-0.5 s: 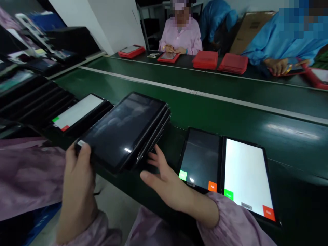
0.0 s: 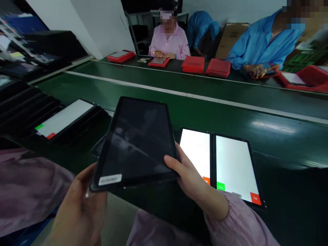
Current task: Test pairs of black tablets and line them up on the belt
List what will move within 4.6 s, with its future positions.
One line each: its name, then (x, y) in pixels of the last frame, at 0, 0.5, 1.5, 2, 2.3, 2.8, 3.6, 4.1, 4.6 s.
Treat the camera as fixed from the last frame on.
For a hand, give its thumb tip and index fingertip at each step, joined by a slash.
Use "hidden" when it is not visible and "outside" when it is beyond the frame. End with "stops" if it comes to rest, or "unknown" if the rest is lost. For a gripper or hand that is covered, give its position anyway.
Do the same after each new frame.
black tablet: (137, 142) (187, 181) (239, 170) (240, 171) (239, 171) (238, 171) (231, 169) (235, 163) (235, 163)
black tablet: hidden (140, 154) (189, 157) (191, 158) (189, 159) (193, 156) (192, 154) stops
left hand: (90, 176)/(101, 161) (151, 184)/(152, 165) (186, 148)/(181, 138) (211, 135)/(207, 128) (209, 135)/(206, 129) (198, 128)/(192, 119) (184, 139)/(181, 129) (178, 145)/(178, 135) (189, 143)/(175, 128)
right hand: (161, 154)/(162, 136) (222, 216)/(195, 173) (258, 172)/(261, 159) (253, 159)/(260, 145) (252, 159)/(259, 144) (263, 164)/(272, 150) (257, 165)/(257, 152) (229, 168)/(225, 168) (246, 171)/(232, 165)

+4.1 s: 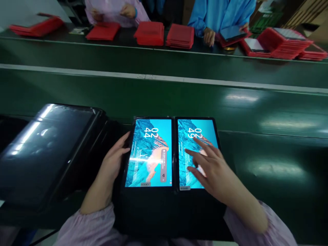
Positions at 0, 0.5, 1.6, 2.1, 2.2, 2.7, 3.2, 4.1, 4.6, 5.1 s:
left hand: (130, 145)/(132, 131) (142, 140)/(126, 123) (137, 168)/(122, 139) (142, 160)/(114, 140) (139, 158)/(111, 137) (138, 168)/(118, 144) (147, 173)/(128, 145) (136, 174)/(118, 146) (140, 166)/(119, 141) (128, 171)/(117, 147)
right hand: (186, 164)/(185, 162) (197, 173)/(190, 159) unknown

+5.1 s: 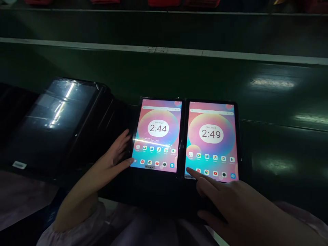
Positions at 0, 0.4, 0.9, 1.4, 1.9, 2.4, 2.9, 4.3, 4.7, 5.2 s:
left hand: (134, 154)/(124, 129) (135, 155)/(126, 128) (138, 155)/(128, 128) (137, 144)/(127, 126) (132, 113)/(135, 108) (131, 115)/(137, 112) (130, 113)/(137, 112) (131, 115)/(138, 113) (125, 103)/(137, 107) (128, 111)/(140, 107)
right hand: (205, 206)/(187, 181) (211, 220)/(195, 196) (210, 216)/(191, 192) (208, 186)/(200, 162) (239, 136)/(229, 149) (241, 137)/(228, 143) (242, 138)/(228, 149) (231, 137)/(219, 137) (230, 133)/(219, 137) (167, 134)/(166, 130)

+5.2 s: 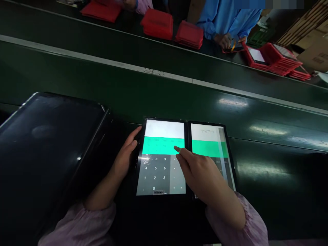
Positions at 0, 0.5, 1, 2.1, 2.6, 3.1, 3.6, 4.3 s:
left hand: (138, 134)/(142, 126) (140, 144)/(142, 127) (148, 152)/(140, 127) (142, 144)/(142, 128) (146, 133)/(143, 122) (142, 124)/(140, 117) (143, 126)/(142, 116) (150, 132)/(143, 116)
right hand: (177, 155)/(171, 150) (177, 152)/(171, 149) (164, 165)/(156, 158) (206, 141)/(198, 141) (223, 139)/(212, 148) (222, 149)/(210, 153) (205, 159)/(191, 153) (221, 140)/(220, 151)

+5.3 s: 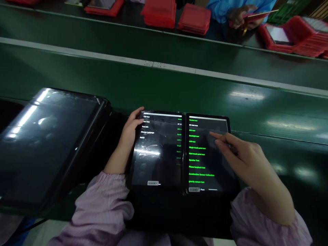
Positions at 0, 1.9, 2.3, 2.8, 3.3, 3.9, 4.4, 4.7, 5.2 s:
black tablet: (211, 153) outside outside stops
black tablet: (159, 148) (287, 165) stops
black tablet: (46, 143) (46, 143) (46, 143) (44, 149) (37, 161) (141, 165) (145, 159) (165, 156) (167, 159)
black tablet: hidden hidden hidden hidden (108, 128) (108, 173) (111, 163) (133, 158) (140, 150)
black separator sheet: hidden hidden hidden hidden hidden (5, 165) (75, 153) (116, 150) (132, 139)
left hand: (142, 118)/(144, 107) (252, 145)/(246, 134) (159, 168)/(170, 160) outside outside (39, 181)/(68, 167) (53, 171)/(48, 173) (100, 171)/(111, 155) (130, 168)/(135, 158)

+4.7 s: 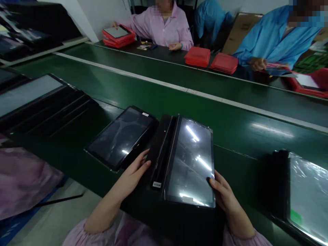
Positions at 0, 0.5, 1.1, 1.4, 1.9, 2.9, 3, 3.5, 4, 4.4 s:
black tablet: (191, 162) (192, 165) (228, 181) (228, 180) (228, 179) (226, 179) (225, 178) (221, 174) (233, 169) (233, 169)
black tablet: (165, 157) (167, 153) (166, 159) (165, 160) (169, 163) (168, 160) (169, 159) (178, 158) (187, 155) (187, 155)
black separator sheet: (156, 147) (163, 143) (152, 133) (152, 133) (152, 133) hidden hidden hidden hidden hidden
left hand: (152, 156)/(153, 150) (164, 163)/(163, 158) (161, 161)/(157, 148) (189, 143)/(185, 129) (196, 150)/(190, 133) (165, 133)/(162, 128) (155, 142)/(154, 138) (160, 149)/(159, 142) (173, 141)/(173, 130) (185, 149)/(175, 125)
right hand: (207, 176)/(195, 166) (210, 173)/(205, 166) (246, 193)/(249, 178) (239, 174)/(250, 159) (240, 171)/(253, 159) (245, 179)/(259, 164) (243, 181)/(255, 166) (242, 175)/(245, 163) (219, 170)/(211, 168) (254, 175)/(243, 175)

